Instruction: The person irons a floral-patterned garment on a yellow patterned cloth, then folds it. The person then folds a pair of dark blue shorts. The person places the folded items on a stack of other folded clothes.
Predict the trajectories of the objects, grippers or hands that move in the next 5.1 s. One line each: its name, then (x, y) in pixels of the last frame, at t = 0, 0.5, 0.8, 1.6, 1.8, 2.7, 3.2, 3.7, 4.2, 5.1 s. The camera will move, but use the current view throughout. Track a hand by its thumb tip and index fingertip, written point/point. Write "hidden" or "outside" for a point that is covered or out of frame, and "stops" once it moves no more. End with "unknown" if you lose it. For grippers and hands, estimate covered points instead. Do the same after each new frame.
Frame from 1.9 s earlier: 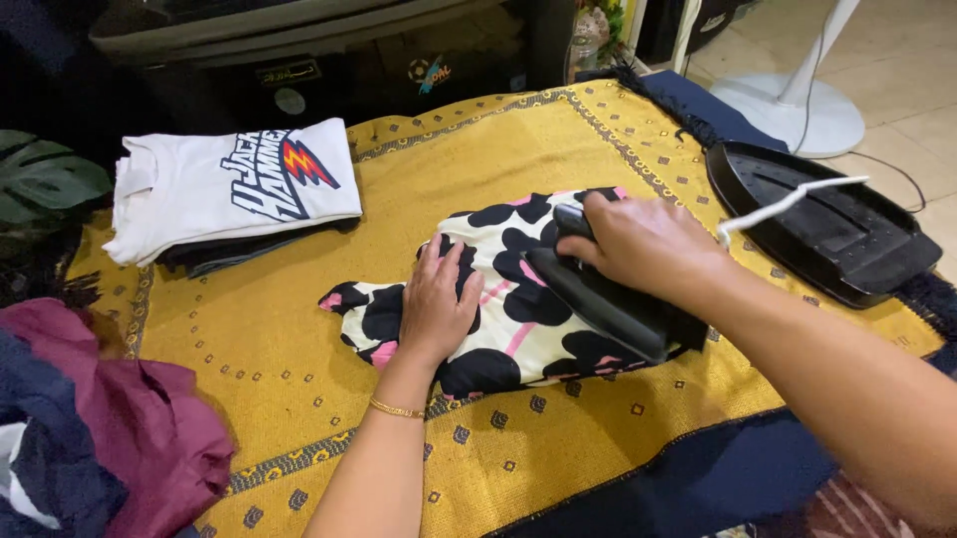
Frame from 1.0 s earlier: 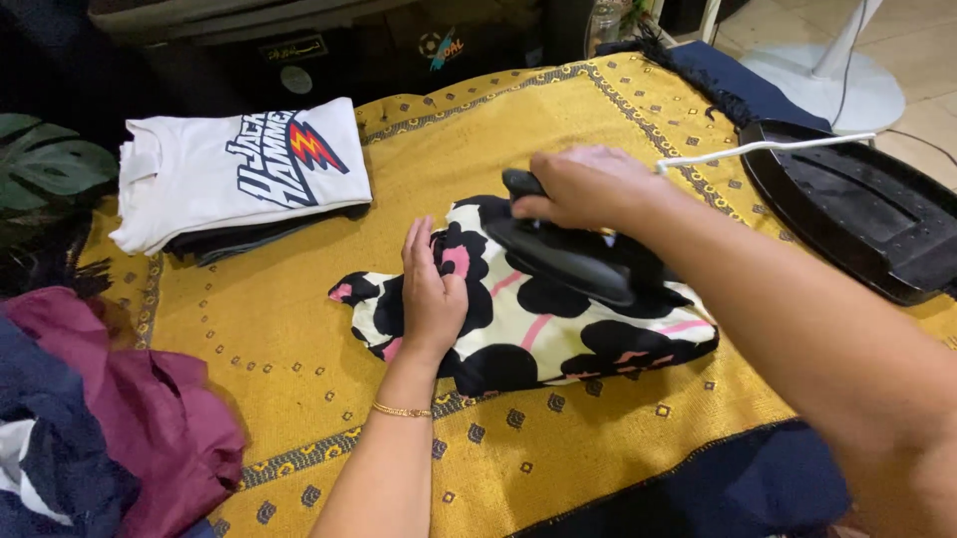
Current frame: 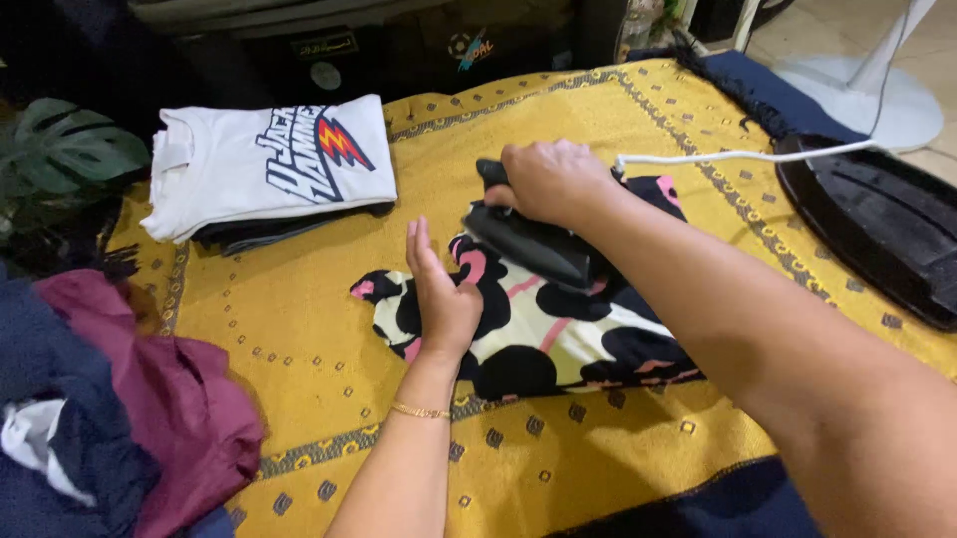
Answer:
black clothes iron: (541, 236) (541, 247) (559, 270) (597, 284) (588, 282) (610, 318) (584, 309) (606, 307) (634, 290) (599, 332)
left hand: (461, 285)/(420, 214) (435, 247)/(428, 222) (370, 249)/(364, 223) (404, 243)/(419, 210) (371, 236)/(399, 207) (460, 265)/(475, 245) (457, 269)/(469, 247) (453, 271)/(465, 248) (459, 269)/(469, 249) (476, 277)/(469, 248)
right hand: (493, 200)/(523, 175) (491, 216)/(525, 187) (505, 239)/(539, 211) (541, 255)/(575, 222) (532, 263)/(568, 225) (556, 309)/(588, 265) (544, 293)/(581, 261) (559, 290)/(594, 255) (584, 262)/(625, 235) (564, 329)/(587, 282)

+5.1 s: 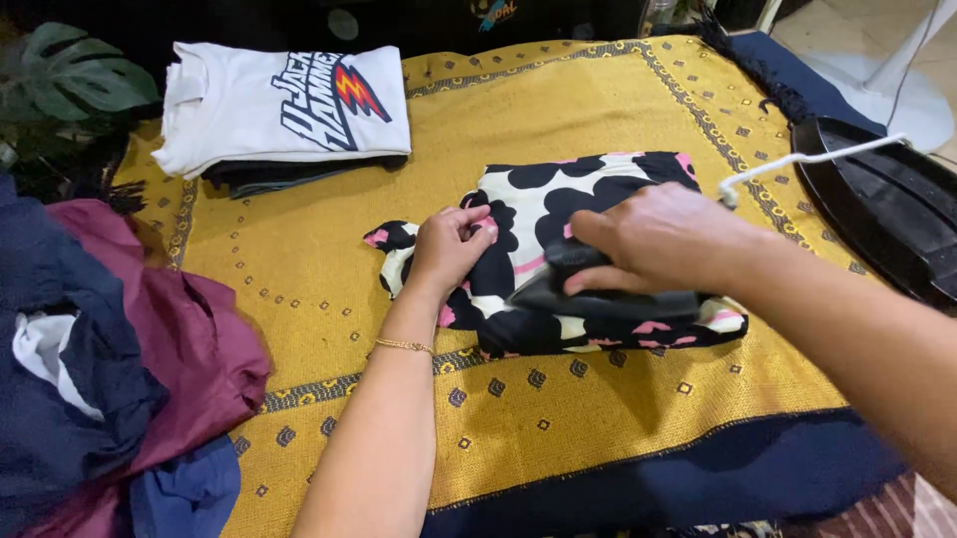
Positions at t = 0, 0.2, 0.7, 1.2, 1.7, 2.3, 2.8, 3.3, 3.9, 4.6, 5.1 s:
black clothes iron: (613, 294) (593, 304) (670, 274) (689, 232) (651, 220) (655, 246) (604, 252) (590, 235) (580, 232) (581, 291) (577, 321)
left hand: (494, 238)/(489, 210) (492, 238)/(488, 209) (554, 281)/(543, 213) (553, 332)/(529, 215) (553, 330)/(519, 209) (511, 228)/(499, 200) (503, 238)/(464, 206) (500, 317)/(459, 316) (488, 325)/(463, 318) (467, 215)/(504, 230) (470, 228)/(505, 239)
right hand: (579, 288)/(605, 246) (554, 298)/(584, 254) (624, 237)/(678, 214) (636, 184)/(682, 167) (599, 188)/(637, 166) (617, 226)/(650, 191) (554, 225)/(591, 195) (539, 209)/(573, 179) (528, 200)/(562, 173) (545, 296)/(572, 247) (538, 328)/(560, 279)

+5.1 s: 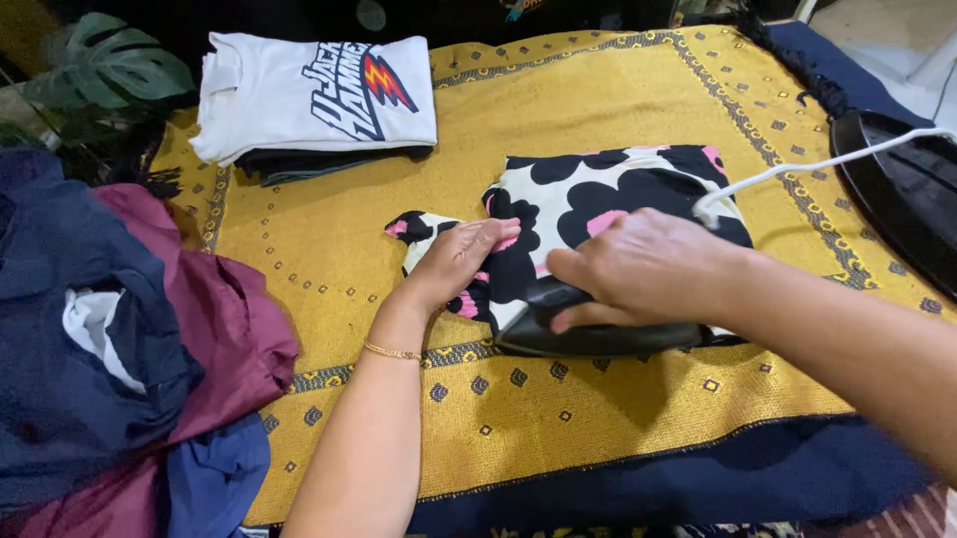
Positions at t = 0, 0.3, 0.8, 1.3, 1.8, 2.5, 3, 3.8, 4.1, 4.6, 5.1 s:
black clothes iron: (598, 320) (572, 313) (707, 294) (728, 220) (694, 193) (702, 196) (711, 231) (653, 209) (615, 198) (565, 184) (706, 193)
left hand: (494, 223)/(527, 236) (487, 217)/(526, 234) (566, 254)/(520, 228) (562, 312)/(545, 227) (562, 317)/(546, 233) (562, 317)/(542, 235) (506, 182)/(500, 192) (538, 241)/(519, 217) (537, 272)/(500, 234) (536, 277)/(496, 234) (535, 261)/(533, 225)
right hand: (559, 325)/(583, 278) (524, 313)/(558, 270) (676, 272)/(733, 243) (686, 161)/(736, 151) (646, 146)/(684, 130) (658, 137)/(704, 131) (657, 187)/(695, 170) (605, 179)/(639, 154) (567, 166)/(598, 143) (515, 158)/(544, 129) (662, 144)/(710, 130)

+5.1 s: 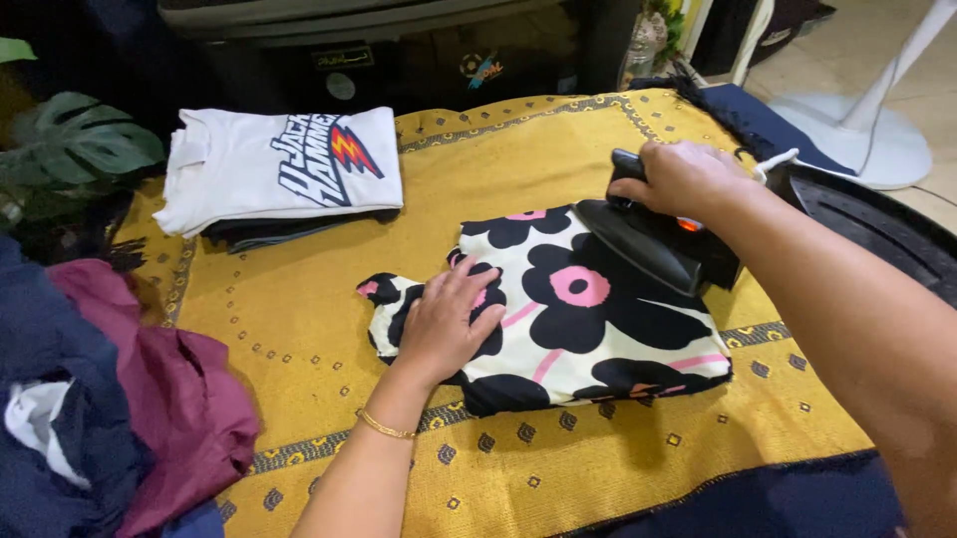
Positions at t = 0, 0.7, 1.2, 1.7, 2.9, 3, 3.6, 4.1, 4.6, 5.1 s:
black clothes iron: (658, 235) (688, 253) (690, 267) (627, 297) (605, 344) (601, 343) (686, 275) (702, 263) (692, 266) (653, 265)
left hand: (501, 309)/(498, 274) (500, 305)/(491, 271) (501, 306)/(492, 271) (448, 293)/(434, 242) (460, 284)/(474, 279) (458, 278)/(476, 279) (521, 333)/(478, 269) (518, 335)/(524, 292) (518, 338)/(520, 292) (507, 327)/(467, 256)
right hand: (613, 192)/(656, 177) (642, 200)/(680, 195) (636, 213)/(679, 210) (578, 267)/(617, 240) (556, 323)/(597, 291) (554, 328)/(587, 288) (643, 221)/(693, 211) (653, 204)/(703, 195) (646, 208)/(697, 201) (599, 218)/(643, 209)

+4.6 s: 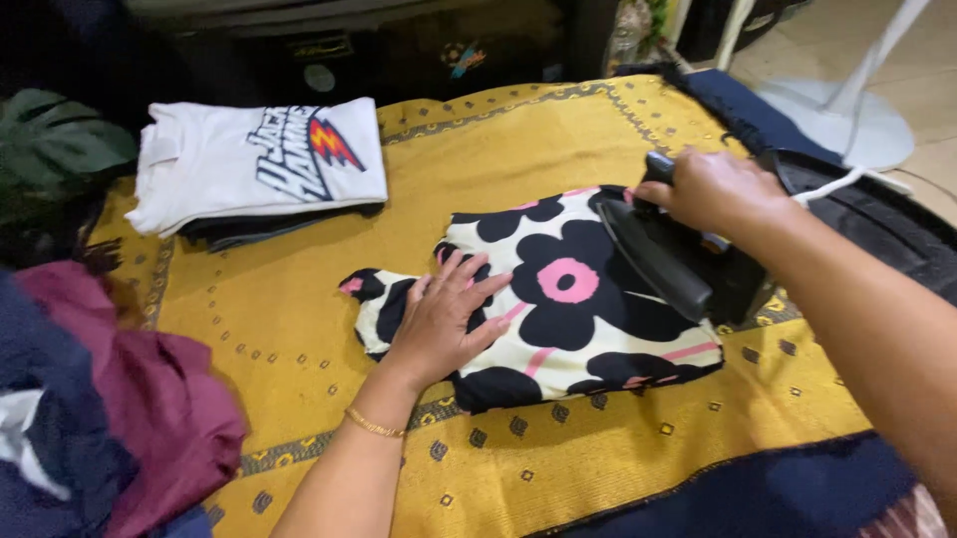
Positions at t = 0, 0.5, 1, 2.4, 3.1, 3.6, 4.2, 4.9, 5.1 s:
black clothes iron: (680, 250) (631, 248) (580, 234) (502, 262) (568, 352) (611, 397) (708, 337) (769, 282) (880, 242)
left hand: (508, 325)/(510, 279) (497, 315)/(455, 245) (457, 273)/(409, 232) (338, 258)/(336, 243) (427, 293)/(458, 285) (479, 311)/(483, 281) (493, 333)/(481, 275) (553, 332)/(556, 279) (539, 338)/(537, 284)
right hand: (634, 193)/(685, 185) (587, 204)/(631, 193) (554, 205)/(596, 192) (457, 240)/(499, 212) (504, 320)/(551, 276) (537, 375)/(570, 321) (605, 270)/(667, 252) (666, 209)/(709, 211) (775, 158)/(838, 161)

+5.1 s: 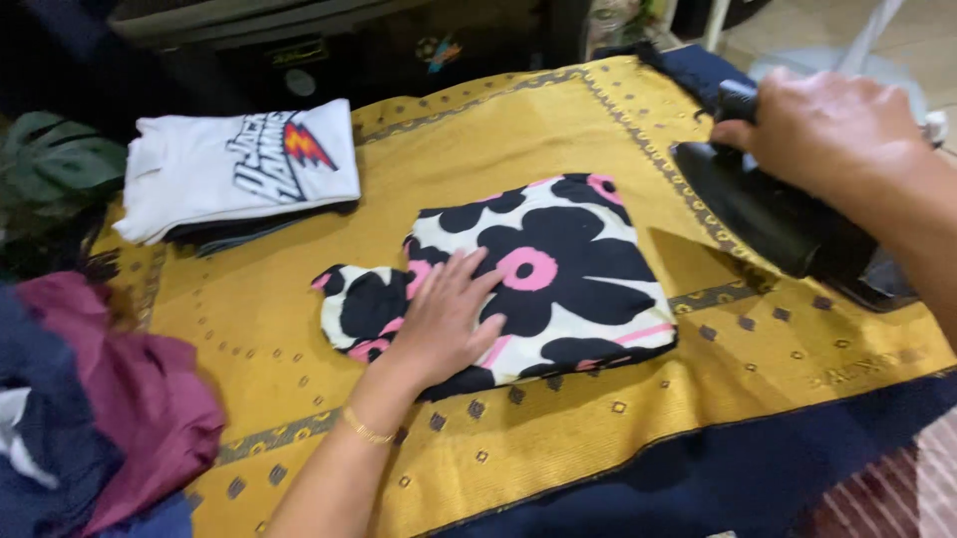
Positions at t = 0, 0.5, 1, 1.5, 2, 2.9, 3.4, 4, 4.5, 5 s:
black clothes iron: (778, 202) (876, 192) (865, 195) (910, 183) (681, 176) stops
black, cream and pink floral garment: (511, 288) (511, 288) (511, 288) (516, 288) (507, 284) (521, 277) (542, 267) (528, 281) (543, 270) (558, 264)
left hand: (500, 320)/(498, 269) (459, 288)/(422, 250) (464, 288)/(434, 245) (396, 284)/(352, 267) (382, 279)/(354, 252) (404, 307)/(397, 261) (267, 311)/(229, 267) (313, 321)/(296, 325) (455, 312)/(437, 258) (344, 262)/(320, 247)
right hand: (720, 129)/(784, 127) (821, 126)/(886, 125) (792, 116)/(845, 137) (783, 120)/(834, 88) (401, 261)/(463, 232) (536, 197)/(514, 171) (713, 157)/(687, 141) (583, 234)/(567, 198) (557, 240)/(553, 212) (476, 266)/(476, 246)

